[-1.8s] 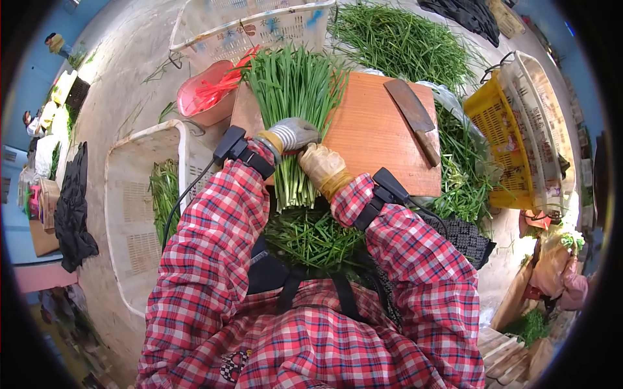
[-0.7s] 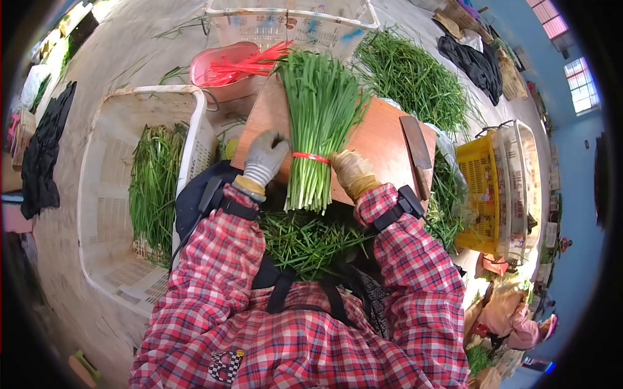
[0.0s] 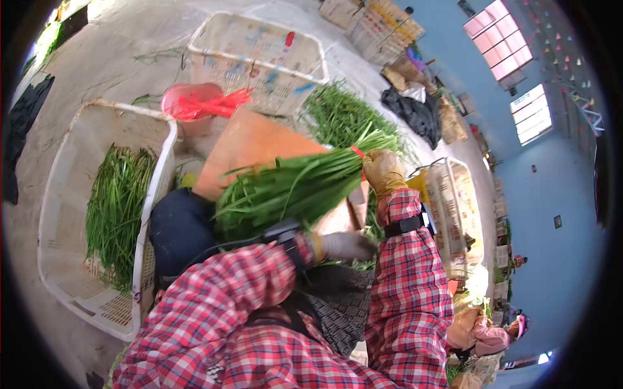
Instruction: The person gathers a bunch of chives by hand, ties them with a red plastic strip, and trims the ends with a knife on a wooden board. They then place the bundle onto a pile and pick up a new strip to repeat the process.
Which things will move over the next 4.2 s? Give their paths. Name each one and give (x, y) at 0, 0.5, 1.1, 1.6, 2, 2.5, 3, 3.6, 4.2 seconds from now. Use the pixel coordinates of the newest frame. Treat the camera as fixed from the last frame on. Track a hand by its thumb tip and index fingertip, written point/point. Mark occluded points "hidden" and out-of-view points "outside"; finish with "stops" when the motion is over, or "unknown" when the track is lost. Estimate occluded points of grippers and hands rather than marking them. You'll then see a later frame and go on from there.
chive bundle tied with red strip: (297, 187) (341, 227) (306, 196) (401, 138) (336, 139) (244, 143) (286, 169) (298, 175) (311, 198)
cleaver with wooden handle: (352, 191) (352, 191) (352, 191) (352, 191) (352, 191) (352, 191) (353, 189) (359, 195) (351, 219)
left hand: (370, 258)/(377, 255) (329, 195)/(370, 208) (275, 203)/(297, 204) (362, 161)/(367, 121) (304, 177)/(308, 149) (242, 154)/(251, 150) (271, 189)/(264, 179) (297, 187)/(314, 163) (310, 213)/(317, 184)
right hand: (366, 158)/(367, 160) (394, 248)/(397, 250) (322, 279)/(313, 234) (382, 178)/(388, 147) (334, 167)/(340, 147) (309, 177)/(344, 137) (353, 223)/(363, 213) (360, 210)/(368, 202) (350, 254)/(361, 241)

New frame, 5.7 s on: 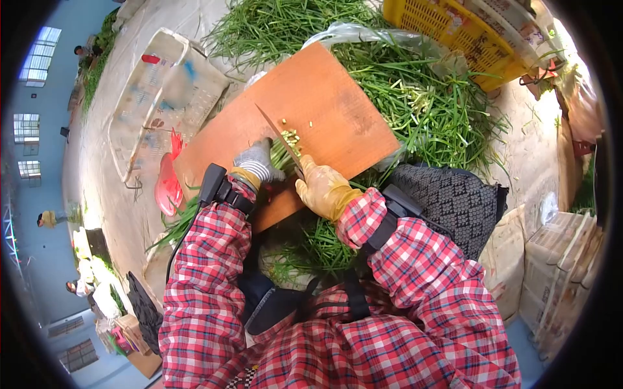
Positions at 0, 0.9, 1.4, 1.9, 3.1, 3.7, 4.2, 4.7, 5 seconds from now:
chive bundle tied with red strip: (276, 158) (279, 156) (276, 160) (170, 261) (165, 280) outside hidden hidden hidden
cleaver with wooden handle: (281, 139) (297, 148) (325, 133) (324, 138) (331, 148) stops
left hand: (280, 176)/(266, 143) (284, 176)/(268, 144) (283, 178)/(265, 144) (126, 236)/(120, 184) (88, 338)/(64, 312) unknown
right hand: (300, 181)/(308, 167) (304, 182)/(314, 169) (345, 170)/(353, 148) (341, 187)/(339, 157) (412, 269)/(399, 269) outside unknown

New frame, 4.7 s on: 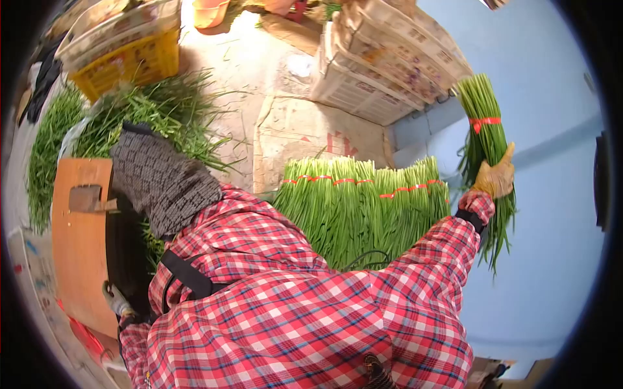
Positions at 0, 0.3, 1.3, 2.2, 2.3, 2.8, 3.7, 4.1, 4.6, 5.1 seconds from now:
chive bundle tied with red strip: (489, 156) (509, 227) hidden hidden hidden hidden hidden hidden hidden hidden
red plastic strip: hidden hidden hidden hidden hidden (72, 306) (62, 297) (90, 306) (89, 287) (91, 290)
left hand: (110, 285)/(105, 281) (107, 279)/(104, 276) (111, 328)/(106, 322) (97, 372)/(90, 368) (99, 375)/(92, 371) (100, 379)/(92, 373) (93, 356)/(89, 349) (86, 329)/(87, 321) (89, 306)/(94, 302) outside
right hand: (487, 160)/(512, 143) (504, 226)/(529, 215) (79, 251)/(79, 256) (73, 317)/(70, 315) (73, 311)/(68, 308) (70, 307)/(66, 303) (50, 283)/(54, 283) (66, 264)/(71, 264) (95, 298)/(80, 298) (100, 295)/(85, 295)

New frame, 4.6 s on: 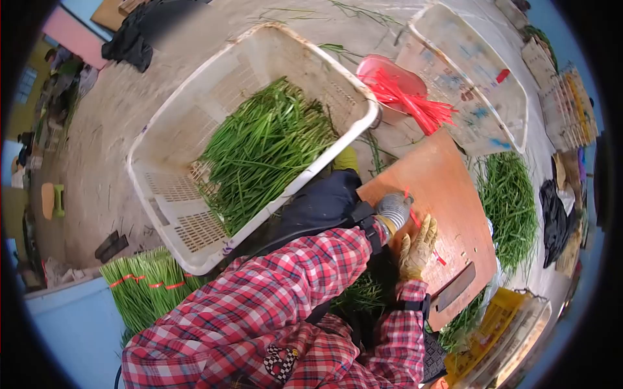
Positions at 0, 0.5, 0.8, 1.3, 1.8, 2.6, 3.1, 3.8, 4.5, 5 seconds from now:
loose bunch of chives: hidden hidden hidden hidden hidden hidden (266, 128) (307, 154) (302, 168) (283, 170)
left hand: (412, 199)/(407, 201) (251, 126)/(256, 120) (259, 169)/(261, 155) (300, 172)/(300, 161) (284, 137)/(282, 130) (304, 147)/(301, 121) (274, 131)/(262, 115) (315, 153)/(311, 140) (314, 165)/(311, 162) (280, 166)/(292, 158)

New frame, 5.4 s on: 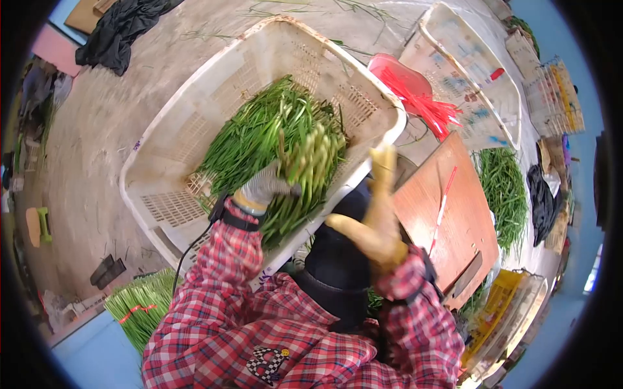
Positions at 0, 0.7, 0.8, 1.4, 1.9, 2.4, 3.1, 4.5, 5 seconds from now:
loose bunch of chives: (300, 185) (287, 234) (312, 251) (392, 347) (425, 354) (452, 380) (477, 364) (537, 286) (499, 349)
left hand: (303, 188)/(314, 154) (316, 266)/(302, 217) (274, 252)/(266, 217) (428, 287)/(448, 252) (431, 360)/(465, 333) (468, 384)/(481, 368) (485, 337)/(483, 343) (514, 301)/(525, 289) (503, 304)/(499, 313)
right hand: (332, 223)/(388, 151) (329, 239)/(363, 191) (371, 250)/(398, 196) (470, 353)/(486, 311) (466, 350)/(475, 329) (491, 387)/(499, 376) (427, 380)/(435, 385) (525, 289)/(535, 279) (508, 333)/(529, 331)

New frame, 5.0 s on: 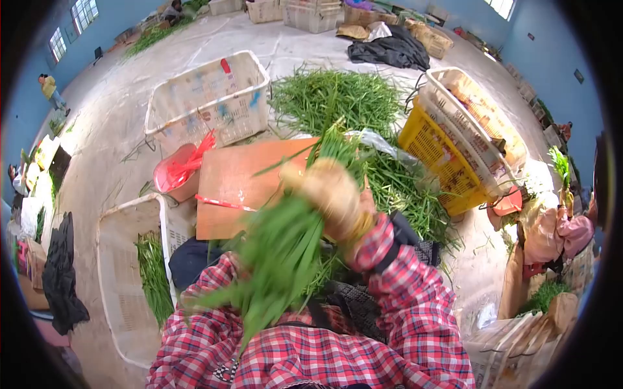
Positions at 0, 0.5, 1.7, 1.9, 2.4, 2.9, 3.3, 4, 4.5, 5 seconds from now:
cleaver with wooden handle: (330, 192) (330, 192) (330, 192) (330, 192) (330, 192) (338, 188) (370, 175) (431, 168) (426, 168) (368, 165)
loose bunch of chives: (292, 233) (345, 223) (313, 279) (326, 257) (275, 195) (301, 110) (279, 85) (344, 121) (337, 149) (309, 167)
left hand: (292, 190)/(322, 191) (319, 244)/(336, 228) (305, 276)/(277, 208) (334, 293)/(319, 239) (283, 214)/(281, 178) (296, 106)/(300, 88) (285, 95)/(269, 66) (330, 82)/(328, 81) (335, 153)/(349, 139) (324, 165)/(338, 158)
right hand: (297, 205)/(283, 175) (304, 333)/(281, 322) (362, 234)/(347, 226) (347, 224)/(341, 216) (344, 198)/(355, 181) (342, 220)/(350, 192) (363, 199)/(374, 178) (413, 190)/(428, 180) (410, 194)/(422, 184) (367, 200)/(378, 181)

